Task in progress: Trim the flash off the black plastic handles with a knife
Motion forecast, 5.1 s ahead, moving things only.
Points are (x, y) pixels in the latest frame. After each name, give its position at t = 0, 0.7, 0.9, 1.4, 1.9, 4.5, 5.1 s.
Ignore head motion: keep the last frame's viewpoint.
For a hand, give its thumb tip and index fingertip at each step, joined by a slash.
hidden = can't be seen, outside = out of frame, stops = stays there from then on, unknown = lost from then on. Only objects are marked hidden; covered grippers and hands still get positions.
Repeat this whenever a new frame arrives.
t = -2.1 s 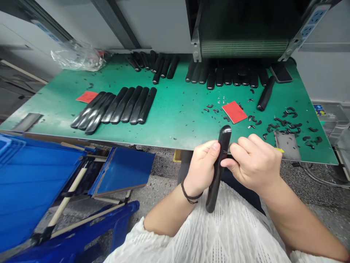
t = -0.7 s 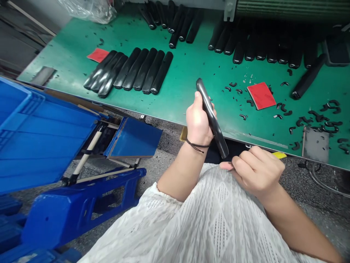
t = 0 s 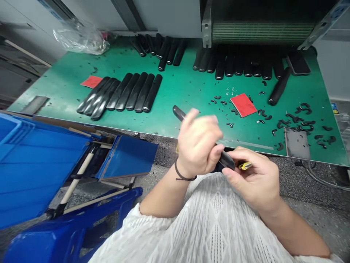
yellow utility knife: (245, 166) (255, 160) (260, 156) (243, 158) (266, 152) (294, 100) (264, 144)
black plastic handle: (204, 137) (203, 144) (204, 146) (201, 146) (204, 149) hidden (152, 49)
black plastic handle: (280, 85) (280, 85) (280, 85) (280, 85) (280, 85) (290, 66) (253, 98)
left hand: (221, 145)/(217, 137) (218, 145)/(209, 153) (218, 143)/(209, 154) (217, 135)/(205, 153) (219, 134)/(206, 154) (183, 23)/(172, 30) (240, 80)/(246, 85)
right hand: (223, 172)/(225, 161) (219, 179)/(241, 172) (221, 176)/(242, 169) (223, 174)/(234, 159) (222, 168)/(245, 161) (271, 96)/(274, 90) (253, 137)/(257, 129)

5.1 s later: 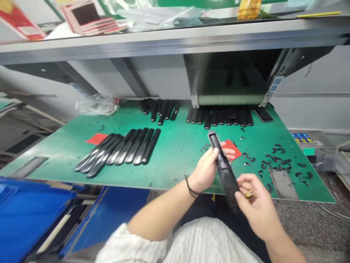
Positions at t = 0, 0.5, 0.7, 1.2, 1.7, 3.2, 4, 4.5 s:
yellow utility knife: (249, 194) (243, 223) (248, 192) (244, 212) (260, 177) hidden (260, 176) (266, 174)
black plastic handle: (225, 172) (214, 209) (215, 214) (224, 228) (228, 234) (209, 210) (221, 218) (222, 219)
left hand: (218, 147)/(225, 144) (206, 170)/(219, 169) (210, 172)/(225, 173) (229, 189)/(237, 189) (235, 203)/(247, 205) (211, 184)/(218, 173) (221, 192)/(230, 180) (222, 197)/(230, 183)
right hand: (239, 188)/(240, 179) (228, 217)/(220, 215) (240, 191)/(235, 181) (237, 202)/(231, 209) (244, 178)/(246, 180) (241, 184)/(233, 178) (225, 191)/(246, 186) (228, 195)/(249, 179)

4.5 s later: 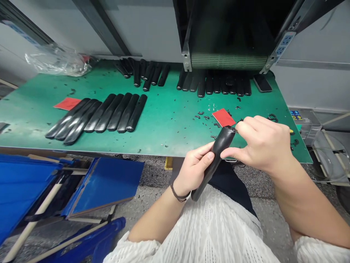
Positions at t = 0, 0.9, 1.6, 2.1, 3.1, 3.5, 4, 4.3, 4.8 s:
yellow utility knife: (262, 130) (248, 147) (234, 160) (234, 165) (215, 173) (222, 167) (221, 166) (223, 174) (234, 164)
black plastic handle: (213, 163) hidden (208, 154) (207, 151) (187, 142) (187, 154) (182, 159) (185, 160) (189, 169)
right hand: (220, 152)/(243, 138) (216, 153)/(236, 151) (203, 172)/(223, 167) (203, 176)/(219, 172) (203, 180)/(205, 170) (211, 174)/(212, 167) (212, 179)/(211, 164) (197, 199)/(212, 181) (199, 200)/(214, 178)

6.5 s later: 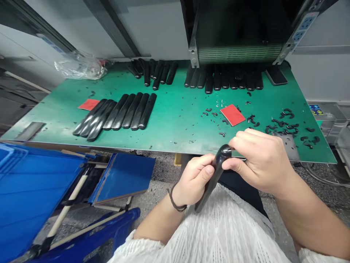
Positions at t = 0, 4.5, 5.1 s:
black plastic handle: (213, 178) (154, 111) (154, 111)
left hand: (213, 168)/(217, 176) (218, 102)/(210, 78) (246, 129)/(258, 136)

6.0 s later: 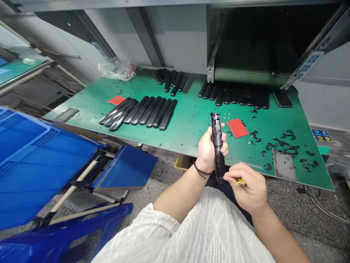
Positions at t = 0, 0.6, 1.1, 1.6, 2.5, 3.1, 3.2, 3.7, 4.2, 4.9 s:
yellow utility knife: (240, 182) (266, 145) (269, 144) (245, 162) (238, 175) (224, 177) (228, 180) (236, 180) (234, 173) (252, 171)
black plastic handle: (218, 148) (218, 169) (221, 175) (220, 161) (213, 145) (204, 145) (206, 147) (204, 154) (202, 155) (207, 160)
left hand: (212, 128)/(225, 125) (223, 151)/(230, 138) (226, 156)/(233, 141) (222, 139)/(228, 129) (209, 124)/(218, 121) (195, 125)/(201, 125) (196, 126)/(197, 122) (211, 156)/(214, 161) (209, 155)/(205, 162) (214, 151)/(210, 164)
right hand: (230, 176)/(228, 179) (235, 155)/(244, 144) (231, 155)/(250, 152) (217, 170)/(233, 167) (209, 185)/(226, 182) (211, 179)/(215, 174) (213, 178)/(216, 175) (220, 182)/(223, 176) (226, 179)/(226, 164) (213, 184)/(228, 173)

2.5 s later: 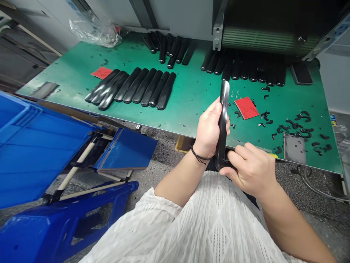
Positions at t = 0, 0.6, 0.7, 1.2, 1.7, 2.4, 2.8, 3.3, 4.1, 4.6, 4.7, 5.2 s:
yellow utility knife: (252, 159) (237, 160) (241, 163) (253, 164) (250, 156) (275, 154) (272, 149) (284, 153) (278, 141) (282, 145) (271, 147) (257, 155)
black plastic handle: (223, 124) (212, 125) (215, 127) (214, 134) (212, 136) (218, 141) (229, 146) (234, 151) (228, 165) (231, 162) (230, 156) hidden
left hand: (221, 98)/(230, 95) (201, 101)/(208, 101) (202, 101)/(202, 98) (226, 136)/(226, 142) (222, 135)/(215, 143) (228, 130)/(221, 146) (236, 150)/(221, 154) (238, 156)/(223, 159) (235, 142)/(233, 158) (238, 132)/(232, 151) (237, 124)/(230, 145) unknown
right hand: (218, 168)/(235, 166) (221, 162)/(225, 157) (224, 161)/(227, 158) (233, 166)/(237, 160) (240, 163)/(240, 146) (226, 168)/(243, 156) (249, 164)/(255, 152) (244, 161)/(261, 155) (243, 153)/(253, 141) (234, 148)/(254, 150) (230, 152)/(248, 153) (220, 163)/(235, 160)

